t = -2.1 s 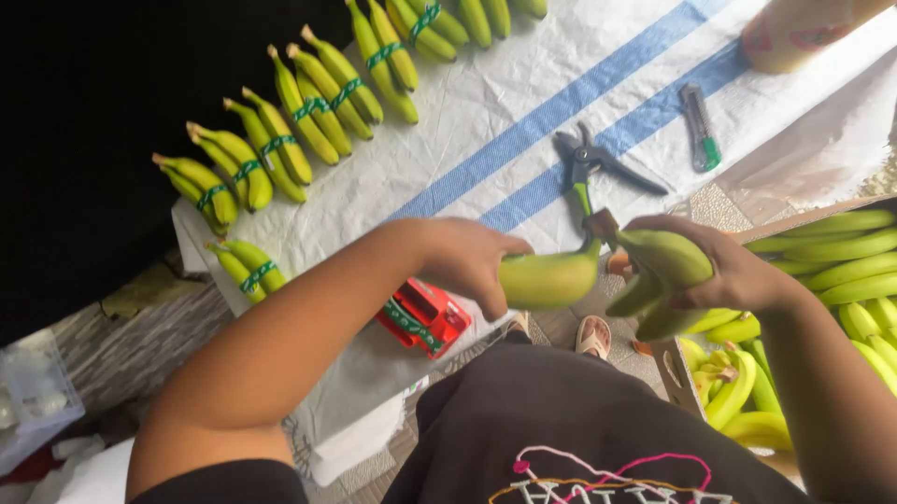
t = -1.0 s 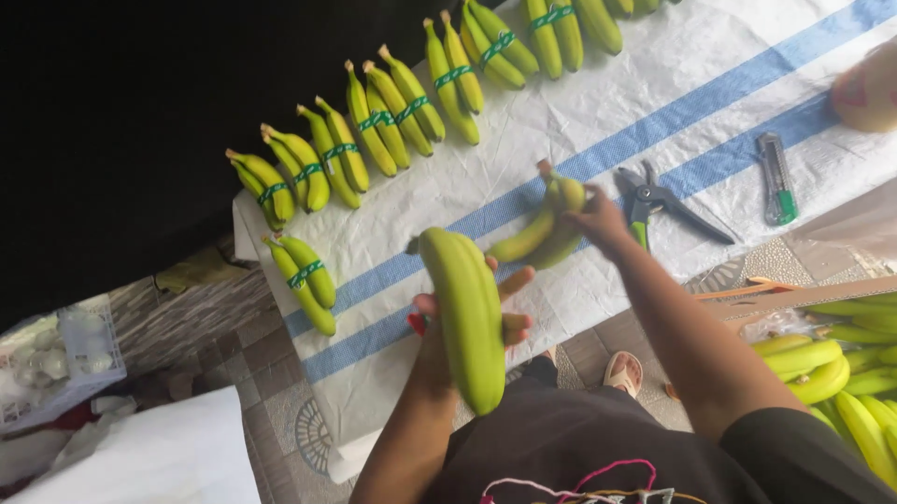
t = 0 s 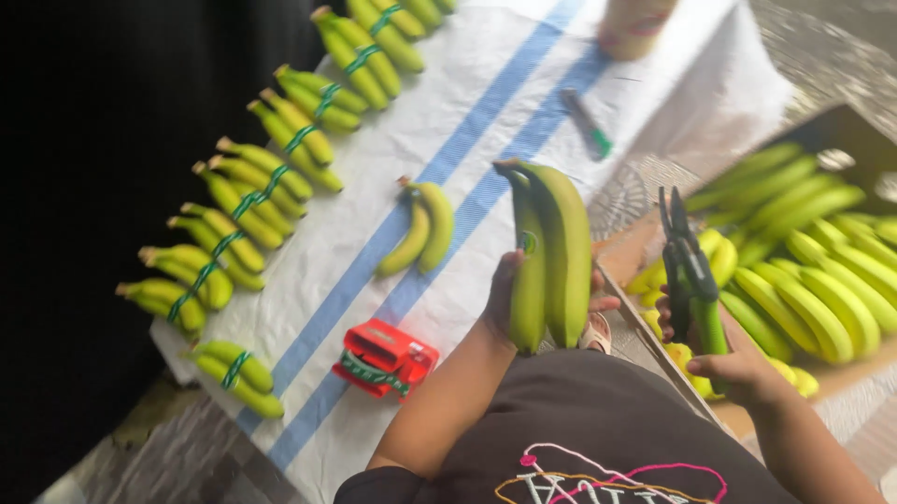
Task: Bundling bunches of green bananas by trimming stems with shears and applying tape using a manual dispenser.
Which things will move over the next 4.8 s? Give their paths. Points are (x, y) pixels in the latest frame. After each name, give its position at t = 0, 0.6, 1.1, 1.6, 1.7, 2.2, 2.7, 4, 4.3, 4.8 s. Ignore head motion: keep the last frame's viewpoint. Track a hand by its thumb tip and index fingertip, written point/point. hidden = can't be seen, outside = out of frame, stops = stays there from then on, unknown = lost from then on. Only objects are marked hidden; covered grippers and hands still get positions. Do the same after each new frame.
green-handled pruning shears: (690, 273) (807, 311) (797, 322) (805, 342) (820, 342) (760, 323) (689, 273) (683, 322) (688, 321) (578, 258)
green banana pair with sticker: (549, 252) (697, 291) (716, 311) (717, 317) (708, 318) (495, 286) (278, 320) (288, 338) stops
curved green banana pair: (422, 230) (422, 230) (422, 230) (422, 230) (422, 230) (422, 230) (422, 230) (465, 213) (471, 249) (448, 244)
left hand: (521, 253)/(590, 247) (719, 290)/(683, 244) (746, 323)/(704, 261) (741, 329)/(714, 272) (730, 319)/(704, 281) (487, 295)/(526, 270) (290, 324)/(283, 324) (465, 239)/(448, 227) (478, 235)/(457, 221) (445, 240)/(437, 226)
right hand: (688, 368)/(666, 289) (751, 391)/(806, 321) (754, 398)/(791, 329) (773, 406)/(791, 362) (794, 413)/(789, 357) (808, 353)/(741, 337) (691, 239)/(669, 242) (699, 356)/(663, 342) (689, 359)/(668, 348) (566, 307)/(601, 263)

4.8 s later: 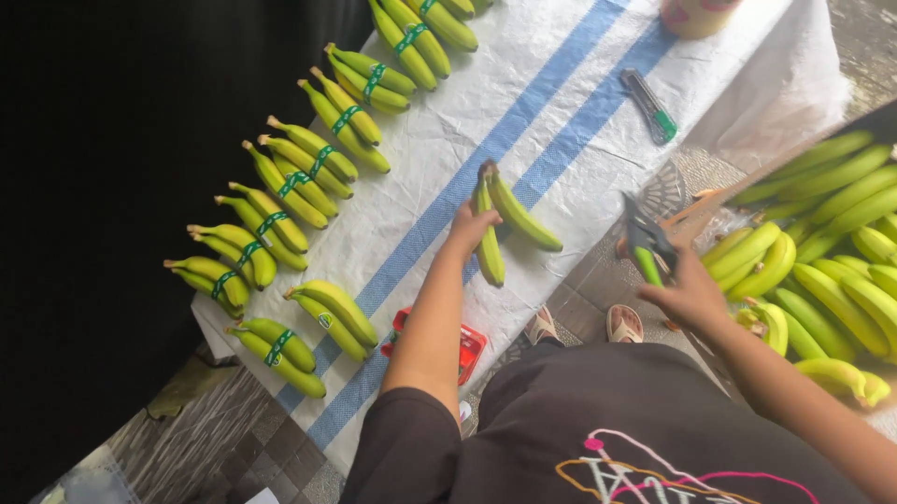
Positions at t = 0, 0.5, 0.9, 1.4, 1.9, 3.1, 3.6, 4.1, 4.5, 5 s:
green-handled pruning shears: (646, 239) (562, 170) (562, 170) (562, 170) (562, 170) (796, 310) (832, 334) (851, 356) (843, 359) (829, 351)
curved green banana pair: (503, 224) (491, 263) (436, 276) (534, 265) (498, 276) (666, 296) (697, 319) (716, 326) (716, 324) (726, 319)
left hand: (502, 219)/(491, 206) (488, 263)/(489, 248) (464, 268)/(462, 253) (531, 233)/(530, 243) (498, 263)/(491, 264) (692, 276)/(685, 283) (730, 297)/(719, 302) (761, 314)/(751, 312) (759, 311)/(745, 320) (765, 306)/(743, 279)
right hand: (633, 290)/(669, 246) (493, 228)/(493, 194) (672, 208)/(670, 172) (534, 242)/(538, 228) (536, 221)/(555, 177) (826, 375)/(796, 323) (887, 414)/(827, 340) outside/(839, 380) (872, 431)/(852, 385) (844, 424)/(856, 363)

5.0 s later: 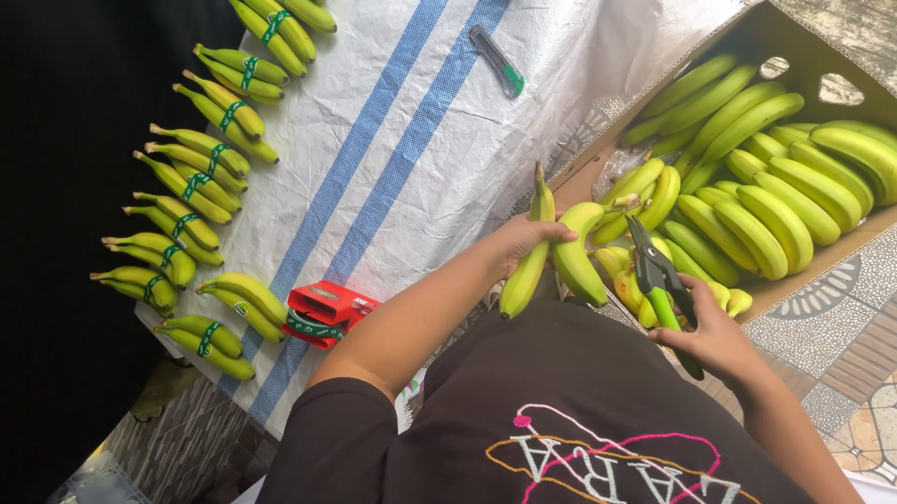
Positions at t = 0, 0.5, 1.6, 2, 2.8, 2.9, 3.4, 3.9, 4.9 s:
green-handled pruning shears: (655, 270) (648, 254) (668, 278) (672, 283) (681, 275) (689, 277) (640, 241) (632, 232) (654, 238)
curved green banana pair: (555, 253) (560, 255) (526, 246) (527, 248) (548, 244) (547, 241) (520, 231) (560, 172) (607, 185)
left hand: (576, 236)/(575, 214) (582, 243)/(567, 209) (557, 228)/(556, 237) (557, 231)/(556, 238) (578, 228)/(579, 231) (574, 223)/(581, 218) (538, 217)/(529, 201) (569, 191)/(548, 167) (594, 208)/(581, 185)
right hand: (651, 334)/(677, 278) (658, 310)/(655, 271) (710, 339)/(667, 278) (719, 341)/(676, 285) (695, 335)/(687, 283) (714, 335)/(682, 296) (645, 315)/(653, 234) (608, 305)/(639, 235) (628, 299)/(655, 260)

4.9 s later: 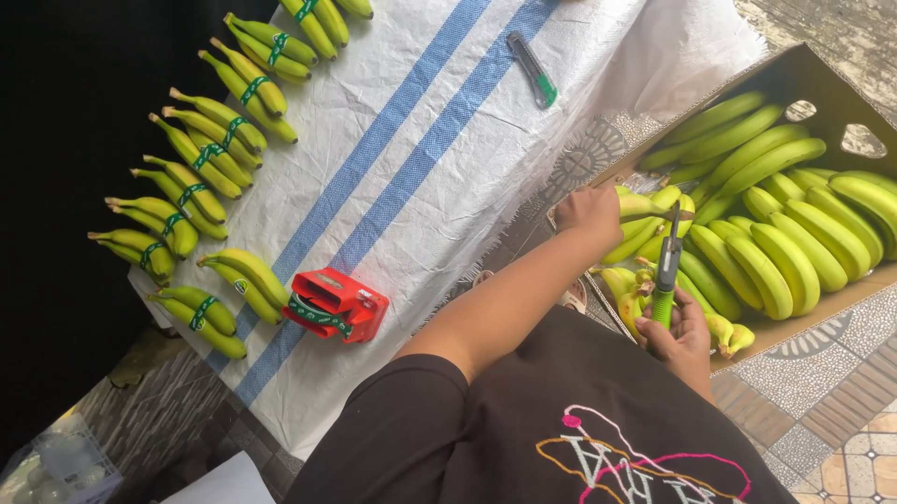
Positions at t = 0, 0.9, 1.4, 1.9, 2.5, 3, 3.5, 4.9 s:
green-handled pruning shears: (669, 265) (435, 143) stops
curved green banana pair: (631, 207) (322, 254) (307, 198) (286, 235) (289, 220) stops
long green banana pair: hidden hidden hidden hidden (604, 204) (636, 215) (632, 219) (655, 231)
green banana pair: hidden hidden hidden hidden (632, 208) (666, 220) (677, 207) (715, 237)
left hand: (615, 228)/(604, 204) (313, 245)/(329, 243) (302, 176)/(309, 181) (297, 209)/(289, 211) (302, 212)/(234, 222) (308, 267)/(247, 248) (350, 377)/(299, 368) (666, 135)/(700, 171)
right hand: (638, 323)/(668, 287) (431, 191)/(443, 138) (330, 211)/(319, 181) (448, 221)/(449, 186) (572, 272)/(583, 238) (660, 209)/(678, 212) (650, 211)/(685, 210) (705, 187)/(703, 176)

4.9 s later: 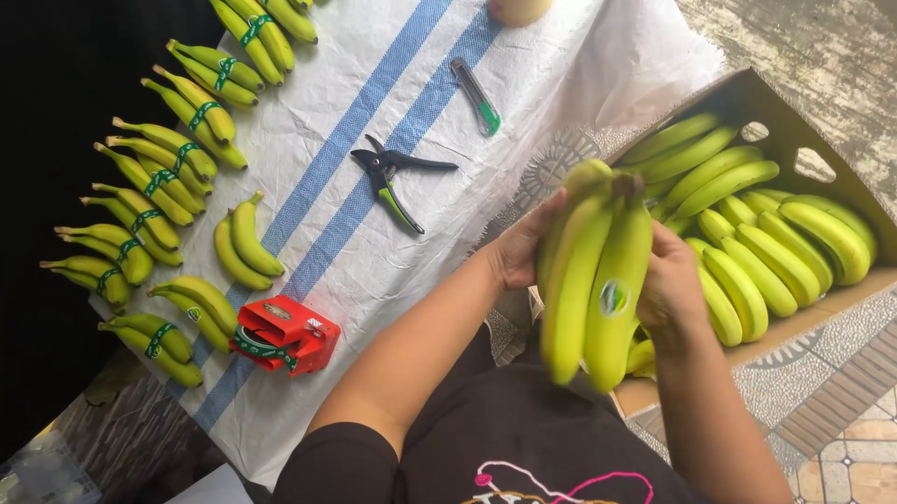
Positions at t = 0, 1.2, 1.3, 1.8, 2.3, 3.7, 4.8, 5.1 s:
long green banana pair: (572, 273) (323, 247) (226, 262) (185, 402) (174, 388) (233, 287) (287, 229) (298, 223)
green banana pair: (619, 287) (661, 309) (693, 302) (309, 228) (245, 181) (229, 198) (251, 210) (289, 199)
left hand: (573, 182)/(614, 214) (334, 256)/(340, 243) (200, 253)/(256, 244) (136, 388)/(195, 354) (136, 402)/(174, 340) (228, 263)/(245, 274) (270, 216)/(258, 222) (286, 213)/(280, 215)
right hand: (616, 231)/(617, 218) (675, 350)/(667, 274) (697, 355)/(687, 292) (309, 262)/(325, 195) (259, 204)/(269, 156) (323, 182)/(334, 143) (270, 209)/(284, 181) (302, 194)/(314, 173)

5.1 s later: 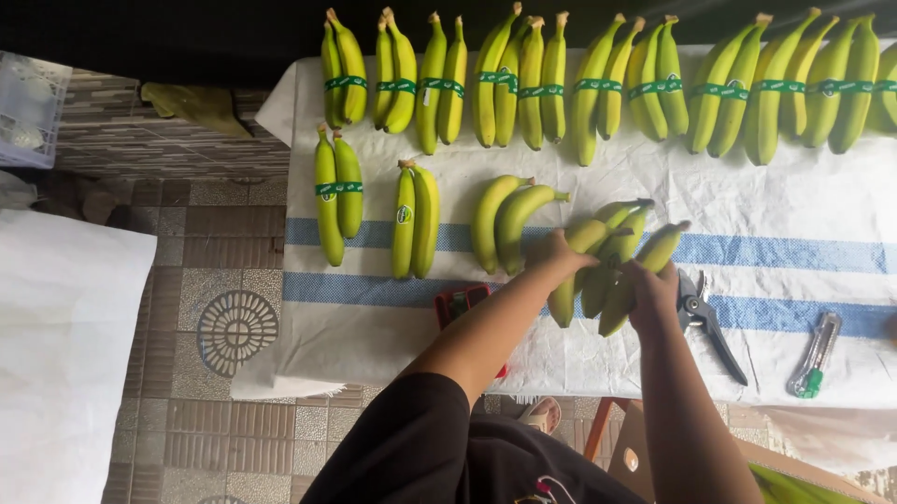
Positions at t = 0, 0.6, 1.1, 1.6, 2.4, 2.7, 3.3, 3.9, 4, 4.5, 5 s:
long green banana pair: (575, 263) (576, 271) (492, 219) (436, 248) (532, 287) (537, 314) (565, 384) outside outside outside outside
green banana pair: (624, 266) (648, 275) (700, 330) (601, 232) stops
left hand: (595, 261)/(568, 240) (606, 274)/(588, 250) (483, 239)/(510, 195) (460, 250)/(454, 217) (554, 246)/(533, 233) (562, 283)/(538, 265) (593, 383)/(564, 340) outside/(553, 485) outside/(530, 491) outside/(421, 475) outside
right hand: (619, 261)/(640, 254) (612, 271)/(642, 247) (682, 334)/(675, 304) (580, 225)/(609, 212) (537, 306)/(549, 268) (545, 333)/(561, 288) (547, 459)/(592, 364) outside/(584, 500) outside/(566, 480) outside outside

